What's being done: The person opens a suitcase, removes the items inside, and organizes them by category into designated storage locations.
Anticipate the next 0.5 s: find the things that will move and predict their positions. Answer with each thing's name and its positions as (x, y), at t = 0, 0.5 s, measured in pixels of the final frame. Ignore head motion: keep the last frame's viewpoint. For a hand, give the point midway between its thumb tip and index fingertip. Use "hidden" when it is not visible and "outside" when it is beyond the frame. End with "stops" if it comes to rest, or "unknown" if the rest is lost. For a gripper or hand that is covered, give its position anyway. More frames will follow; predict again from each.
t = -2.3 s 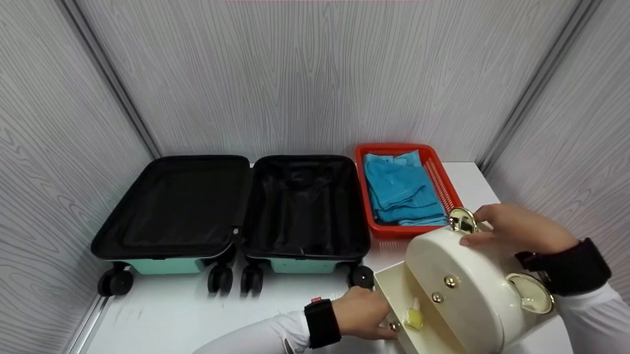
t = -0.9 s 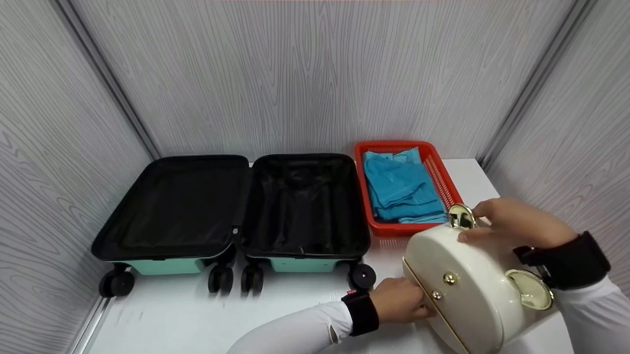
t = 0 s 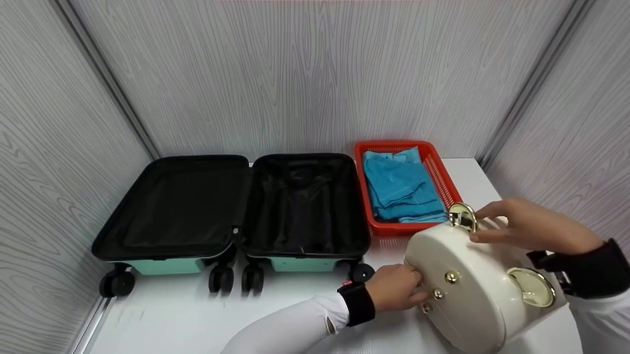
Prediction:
left hand: (414, 289) (416, 266)
right hand: (467, 228) (490, 253)

